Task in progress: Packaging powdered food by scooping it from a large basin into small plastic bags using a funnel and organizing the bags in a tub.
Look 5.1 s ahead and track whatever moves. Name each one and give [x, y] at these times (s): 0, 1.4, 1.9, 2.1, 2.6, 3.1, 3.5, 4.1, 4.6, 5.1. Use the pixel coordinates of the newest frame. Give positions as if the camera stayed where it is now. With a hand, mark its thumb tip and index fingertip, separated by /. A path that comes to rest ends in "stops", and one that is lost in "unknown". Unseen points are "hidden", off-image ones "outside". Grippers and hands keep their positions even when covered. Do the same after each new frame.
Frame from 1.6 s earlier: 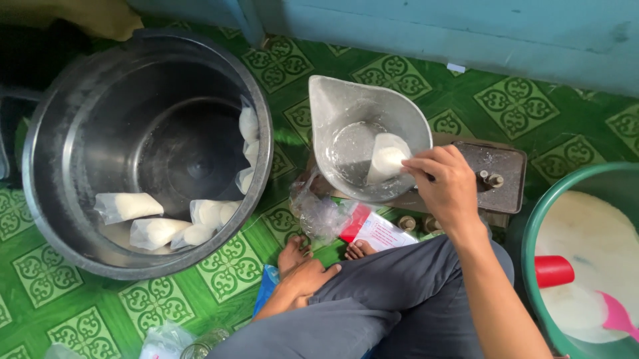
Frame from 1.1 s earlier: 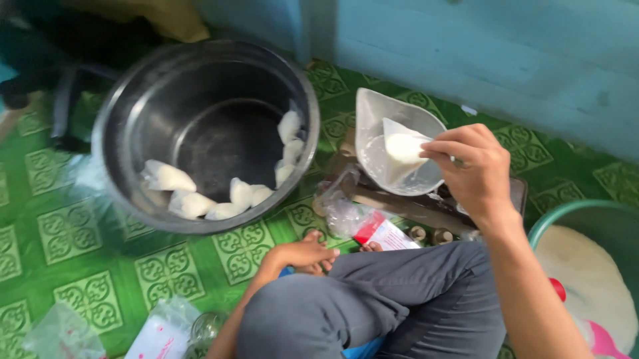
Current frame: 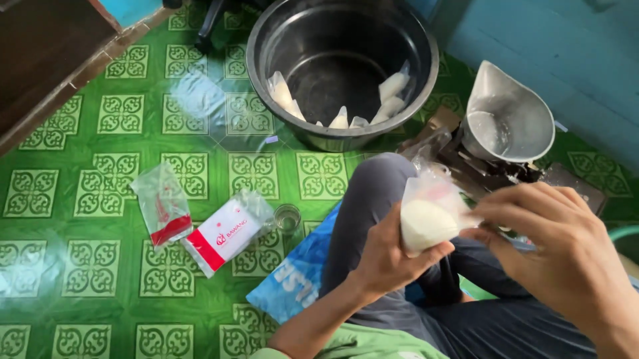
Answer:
small clear bag of white powder: [430, 217] [395, 250] [419, 218] [476, 203] [429, 99] [390, 46] [378, 67] [384, 78] [381, 77] [379, 65]
left hand: [447, 250]/[425, 202] [381, 268]/[387, 221] [305, 179]/[315, 155] [276, 164]/[271, 158] [286, 181]/[269, 163] [289, 191]/[271, 176] [289, 215]/[276, 199] [284, 218]/[275, 201] stops
right hand: [476, 243]/[475, 220] [436, 247]/[429, 241] [454, 206]/[446, 205] [526, 192]/[518, 186] [455, 72]/[450, 64] [394, 11]/[394, 11] [381, 34]/[380, 37] [402, 55]/[403, 58] [387, 53]/[390, 45] [381, 36]/[382, 35]

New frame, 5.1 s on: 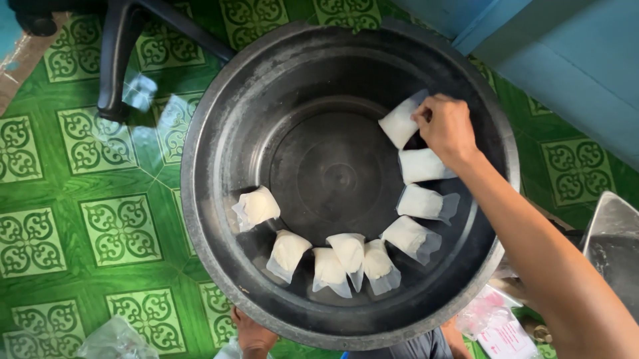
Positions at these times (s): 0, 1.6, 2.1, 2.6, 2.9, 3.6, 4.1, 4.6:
small clear bag of white powder: [402, 121] [381, 126] stops
left hand: [277, 319]/[264, 297] [272, 310]/[247, 295] [265, 315]/[245, 299] outside outside outside outside outside
right hand: [420, 120]/[422, 118] outside outside unknown

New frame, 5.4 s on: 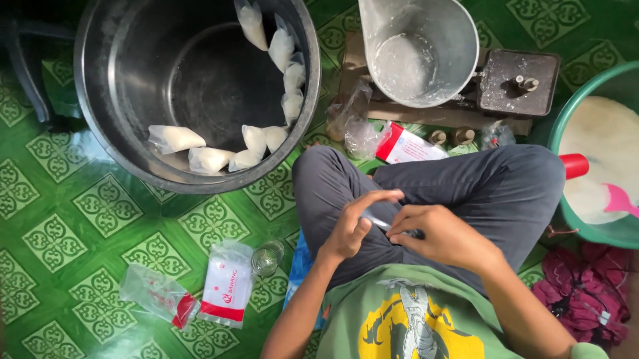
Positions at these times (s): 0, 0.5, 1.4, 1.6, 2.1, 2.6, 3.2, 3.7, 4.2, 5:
small clear plastic bag: [384, 221] [405, 207] [401, 199] [405, 200] [405, 215] [460, 200] [578, 197] [622, 193] [613, 197] [596, 193]
left hand: [368, 222]/[395, 190] [381, 229]/[380, 215] [369, 221]/[364, 201] [372, 224]/[365, 201] [407, 223]/[394, 203] [486, 219]/[476, 197] [578, 219]/[591, 224] [628, 211]/outside [613, 223]/[635, 219] [591, 205]/[612, 203]
right hand: [397, 238]/[391, 236] [442, 199]/[436, 190] [439, 183]/[445, 163] [443, 181]/[448, 163] [447, 207]/[448, 192] [484, 228]/[494, 204] [609, 213]/[615, 211] outside outside [614, 216]/[624, 198]

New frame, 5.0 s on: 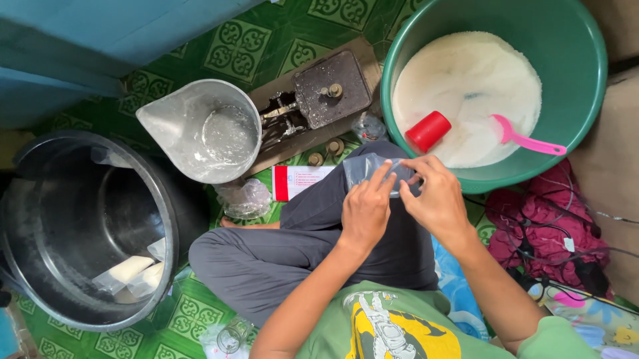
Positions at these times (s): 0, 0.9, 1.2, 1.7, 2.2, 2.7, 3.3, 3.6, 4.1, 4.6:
small clear plastic bag: [377, 174] [371, 175] [374, 173] [375, 171] [371, 133] [375, 129] [415, 113] [425, 107] [433, 105] [412, 117]
red plastic cup: [427, 132] [427, 132] [430, 127] [444, 99] [463, 96] [488, 82] [468, 88] [471, 87] [483, 85] [488, 94]
left hand: [381, 185]/[394, 174] [377, 185]/[380, 158] [377, 187]/[381, 160] [381, 185]/[382, 155] [404, 144]/[407, 114] [419, 120]/[418, 92] [431, 116]/[430, 88] [438, 115]/[440, 88] [443, 115]/[445, 84] [413, 136]/[413, 103]
right hand: [403, 184]/[402, 164] [438, 135]/[440, 122] [424, 147]/[436, 116] [434, 117]/[445, 90] [463, 100]/[480, 75] [479, 93]/[509, 53] [436, 109]/[467, 66] [435, 108]/[468, 69] [447, 109]/[485, 61] [479, 105]/[507, 71]

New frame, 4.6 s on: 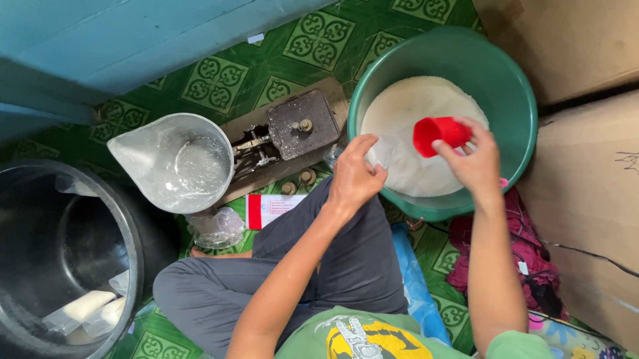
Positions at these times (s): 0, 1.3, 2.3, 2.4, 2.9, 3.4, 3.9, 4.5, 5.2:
small clear plastic bag: [375, 156] [384, 145] [385, 141] [386, 141] [385, 146] [379, 149] [378, 146] [386, 144] [386, 141]
red plastic cup: [441, 136] [447, 125] [422, 126] [423, 126] [434, 123] [409, 150] [415, 148] [433, 129] [420, 127]
left hand: [377, 173]/[377, 143] [386, 157]/[382, 126] [392, 152]/[396, 123] [391, 153]/[396, 124] [390, 159]/[385, 127] [380, 166]/[378, 133] [379, 161]/[377, 129] [391, 156]/[386, 124] [389, 152]/[395, 121]
right hand: [434, 146]/[455, 118] [437, 136]/[461, 103] [396, 151]/[414, 114] [396, 150]/[414, 114] [424, 135]/[448, 101] [395, 166]/[404, 143] [413, 154]/[424, 133] [420, 144]/[445, 107] [394, 149]/[415, 113]

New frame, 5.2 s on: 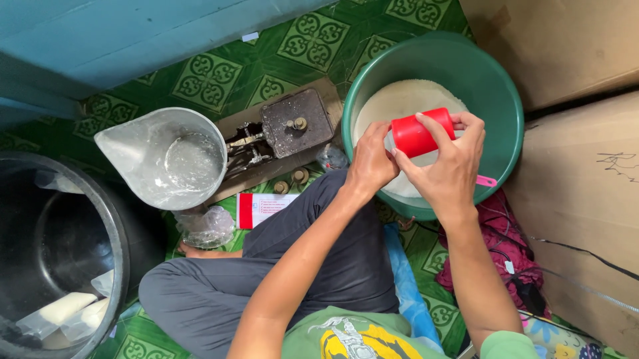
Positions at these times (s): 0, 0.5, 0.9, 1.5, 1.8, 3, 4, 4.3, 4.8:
small clear plastic bag: [387, 145] [385, 144] [381, 152] [368, 163] [337, 180] [173, 323] [118, 285] [134, 209] [177, 176]
red plastic cup: [422, 132] [421, 130] [451, 129] [400, 172] stops
left hand: [390, 156]/[396, 125] [397, 154]/[396, 126] [384, 164]/[386, 133] [365, 180]/[368, 142] [337, 196]/[338, 155] outside/[118, 345] [128, 302]/[106, 259] [140, 226]/[132, 193] [179, 186]/[177, 157]
right hand: [397, 152]/[419, 117] [395, 152]/[416, 115] [436, 140]/[462, 115] [398, 161]/[405, 160] [387, 153]/[390, 138] [210, 269]/[193, 272] [264, 267]/[259, 250] [314, 245]/[305, 237] [313, 235]/[308, 227]

